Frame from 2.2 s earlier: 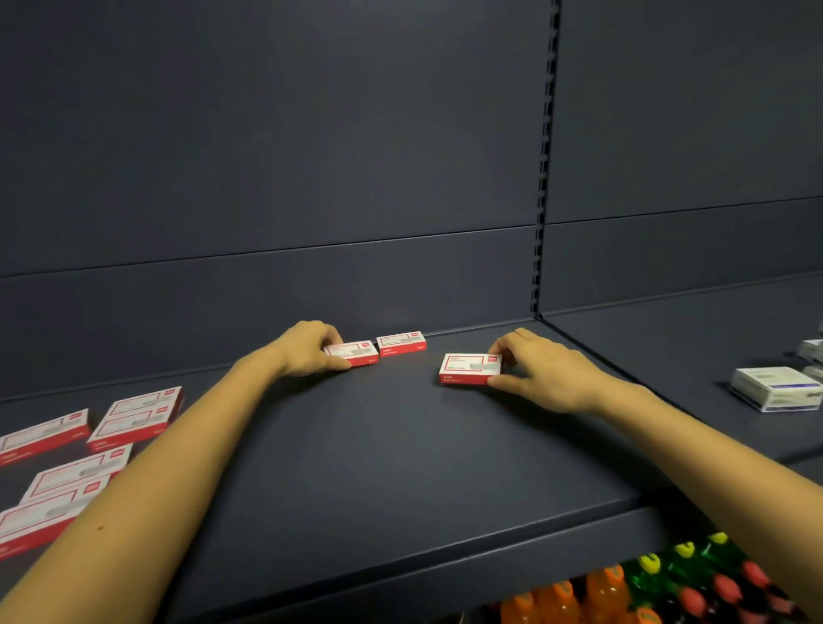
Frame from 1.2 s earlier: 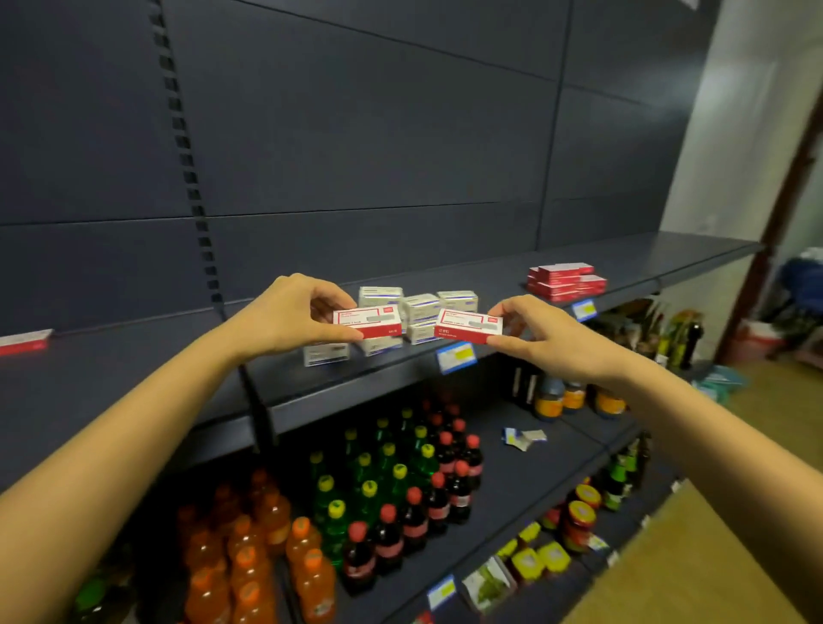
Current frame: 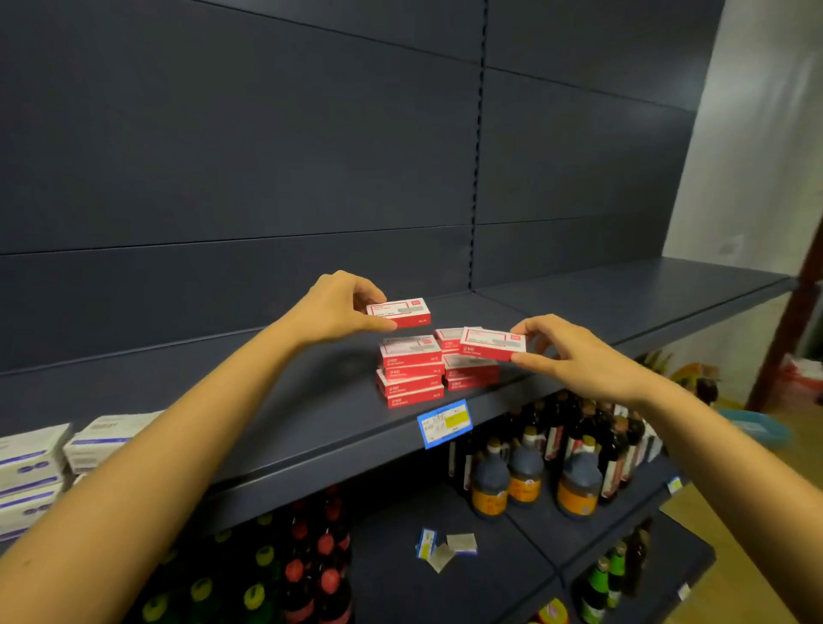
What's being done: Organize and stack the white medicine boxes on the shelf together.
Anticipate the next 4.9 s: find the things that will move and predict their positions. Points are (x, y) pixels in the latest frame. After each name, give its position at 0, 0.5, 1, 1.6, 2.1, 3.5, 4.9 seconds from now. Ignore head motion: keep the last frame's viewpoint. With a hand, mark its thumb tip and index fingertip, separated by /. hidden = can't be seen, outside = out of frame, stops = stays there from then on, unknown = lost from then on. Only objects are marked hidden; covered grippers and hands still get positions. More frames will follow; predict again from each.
red and white medicine box: (400, 313) (402, 330) (389, 335) stops
red and white medicine box: (492, 344) (476, 337) (474, 354) stops
left hand: (398, 323)/(389, 304) (394, 332)/(393, 329) (308, 304)/(295, 304) outside unknown
right hand: (509, 352)/(504, 333) (491, 347)/(484, 329) (414, 317)/(393, 292) outside unknown

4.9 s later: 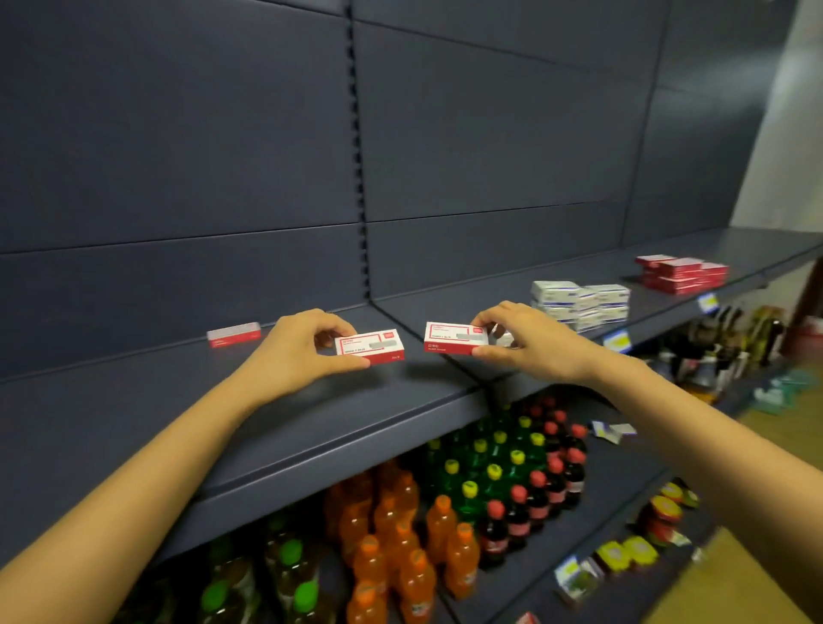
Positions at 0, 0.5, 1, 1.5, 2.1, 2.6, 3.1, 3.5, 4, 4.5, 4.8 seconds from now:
red and white medicine box: (370, 346) (604, 309) (702, 269) (672, 245) (658, 254) stops
red and white medicine box: (455, 337) (691, 316) (762, 286) (743, 249) (694, 250) stops
left hand: (369, 362)/(365, 338) (611, 319)/(593, 294) (712, 273)/(691, 259) (682, 247)/(662, 242) (668, 247)/(644, 244) (640, 234)/(617, 237) (624, 303)/(594, 310) (547, 378)/(497, 384) (373, 397)/(324, 399) (154, 383)/(116, 384) outside
right hand: (468, 346)/(467, 327) (695, 329)/(684, 307) (767, 295)/(758, 278) (746, 255)/(735, 246) (699, 254)/(683, 248) (668, 235)/(647, 225) (635, 275)/(608, 265) (549, 329)/(513, 316) (396, 367)/(366, 353) (259, 341)/(255, 323) (227, 341)/(237, 332)

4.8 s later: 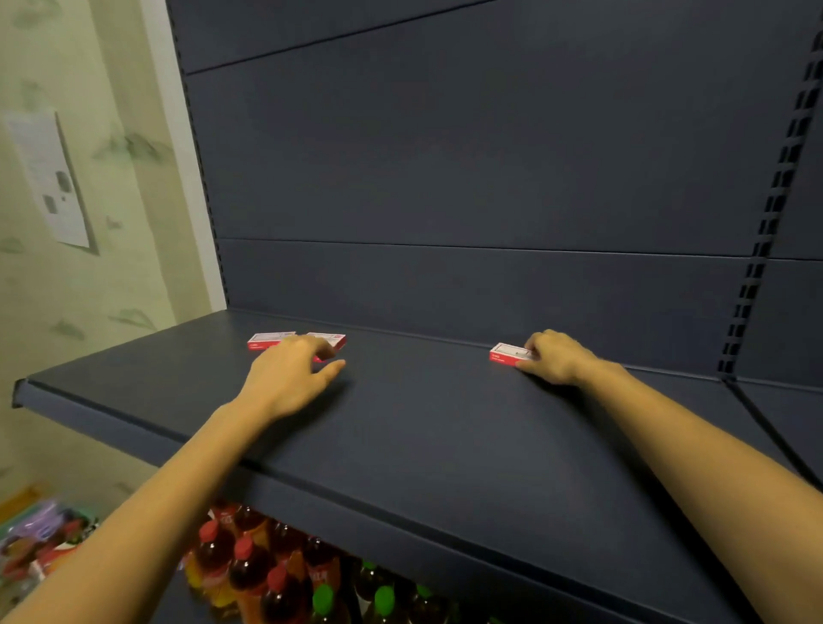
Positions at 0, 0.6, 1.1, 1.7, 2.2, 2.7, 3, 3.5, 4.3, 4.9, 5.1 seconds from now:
red and white medicine box: (313, 351) (308, 350) (341, 358) (642, 446) hidden hidden hidden hidden hidden hidden hidden
red and white medicine box: (511, 355) (405, 347) (442, 366) outside hidden hidden hidden hidden hidden hidden hidden
left hand: (342, 353)/(336, 348) (305, 359)/(312, 337) (336, 365)/(339, 346) (642, 477)/(640, 426) unknown
right hand: (513, 362)/(527, 354) (391, 350)/(407, 337) (422, 372)/(444, 356) outside unknown

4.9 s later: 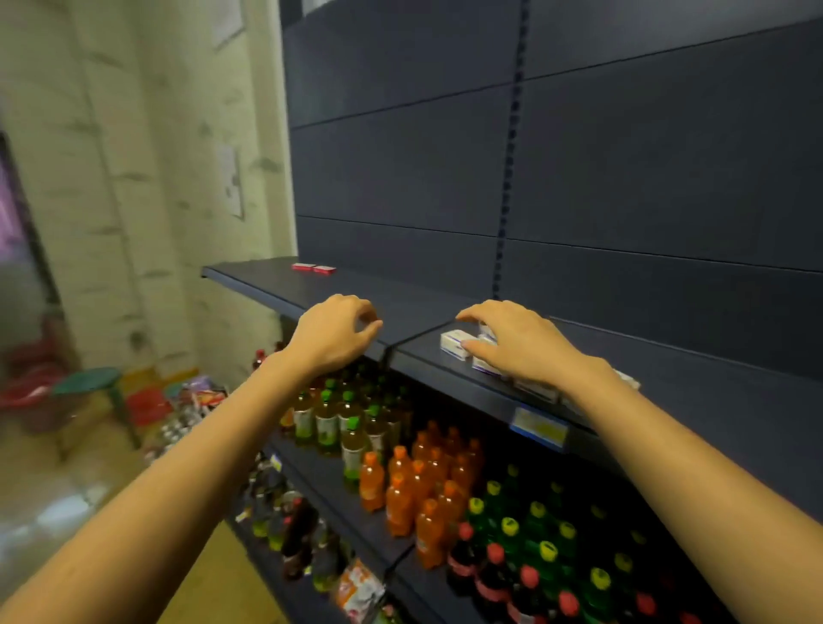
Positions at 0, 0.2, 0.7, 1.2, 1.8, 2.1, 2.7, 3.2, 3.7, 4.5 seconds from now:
red and white medicine box: (302, 266) (302, 266) (302, 266) (302, 266) (302, 266) (302, 265) (321, 267) (360, 266) (404, 296) (644, 381)
red and white medicine box: (324, 269) (324, 269) (324, 269) (324, 269) (324, 269) (324, 269) (339, 269) (365, 277) (412, 326) (763, 502)
left hand: (384, 315)/(377, 314) (308, 308)/(304, 308) (237, 290)/(235, 290) (258, 265)/(256, 266) (280, 260)/(282, 257) (284, 260)/(288, 255) (307, 265)/(311, 263) (338, 266)/(351, 258) (373, 296)/(394, 285) (605, 379)/(634, 360)
right hand: (459, 334)/(453, 307) (373, 322)/(373, 301) (289, 296)/(294, 283) (291, 272)/(297, 264) (310, 269)/(327, 256) (318, 269)/(332, 267) (330, 268)/(345, 264) (350, 277)/(368, 270) (389, 323)/(410, 320) (702, 481)/(775, 488)

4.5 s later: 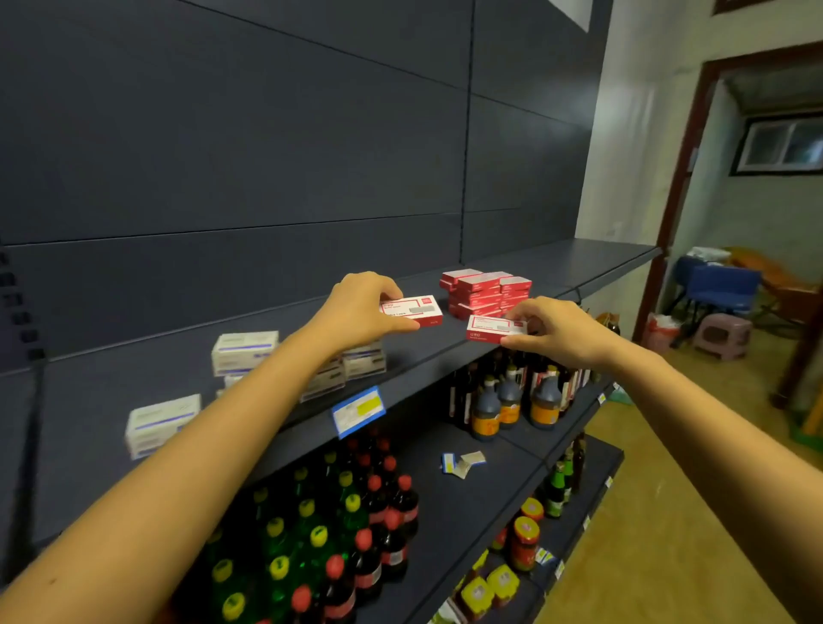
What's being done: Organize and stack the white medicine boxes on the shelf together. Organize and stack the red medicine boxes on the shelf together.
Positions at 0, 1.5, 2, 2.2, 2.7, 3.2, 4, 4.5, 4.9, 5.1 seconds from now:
red and white medicine box: (411, 311) (458, 268) (458, 268) (458, 268) hidden hidden hidden hidden hidden hidden
red and white medicine box: (496, 329) (480, 273) (480, 273) hidden hidden hidden hidden hidden hidden hidden
white box with blue stripe: (246, 351) (246, 351) (246, 351) (246, 351) (260, 343) (242, 303) (233, 320) (247, 306) stops
white box with blue stripe: hidden (313, 348) (313, 348) (313, 348) (313, 348) (308, 327) (271, 311) (277, 300) stops
left hand: (419, 320)/(406, 299) (455, 247)/(438, 251) (354, 272)/(325, 274) (308, 289)/(277, 288) (248, 355)/(232, 321) (222, 326)/(213, 308) (221, 342)/(205, 335) (220, 318)/(192, 299) (254, 359)/(247, 336) (261, 377)/(252, 350)
right hand: (499, 334)/(504, 317) (493, 252)/(479, 241) (400, 273)/(375, 263) (362, 296)/(335, 286) (315, 334)/(288, 319) (309, 337)/(292, 326) (271, 328)/(263, 311) (267, 317)/(255, 298) (328, 296)/(310, 301) (361, 316)/(335, 314)

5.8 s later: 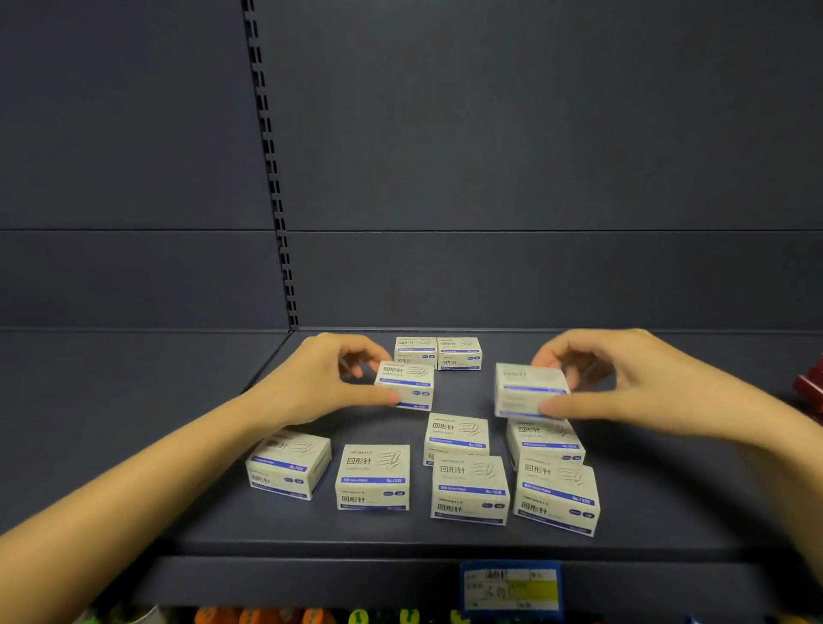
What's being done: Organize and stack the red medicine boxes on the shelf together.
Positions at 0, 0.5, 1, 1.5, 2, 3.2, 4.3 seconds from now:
white box with blue stripe: (405, 385) (406, 380) (416, 373) stops
white box with blue stripe: (531, 391) (477, 376) (464, 373) stops
white box with blue stripe: (373, 476) (373, 476) (373, 476) (373, 476) (374, 478) (419, 398) (419, 402)
white box with blue stripe: (457, 436) (457, 436) (457, 436) (457, 436) (457, 436) (475, 398) (476, 406)
left hand: (401, 394)/(400, 367) (402, 389)/(391, 365) (415, 382)/(400, 360) (413, 424)/(408, 397) (371, 516)/(376, 457) (417, 411)/(409, 376) (285, 496)/(310, 428)
right hand: (537, 411)/(531, 379) (478, 384)/(476, 353) (466, 379)/(468, 354) (481, 397)/(471, 377) (474, 446)/(459, 411) (494, 401)/(481, 378) (589, 525)/(561, 465)

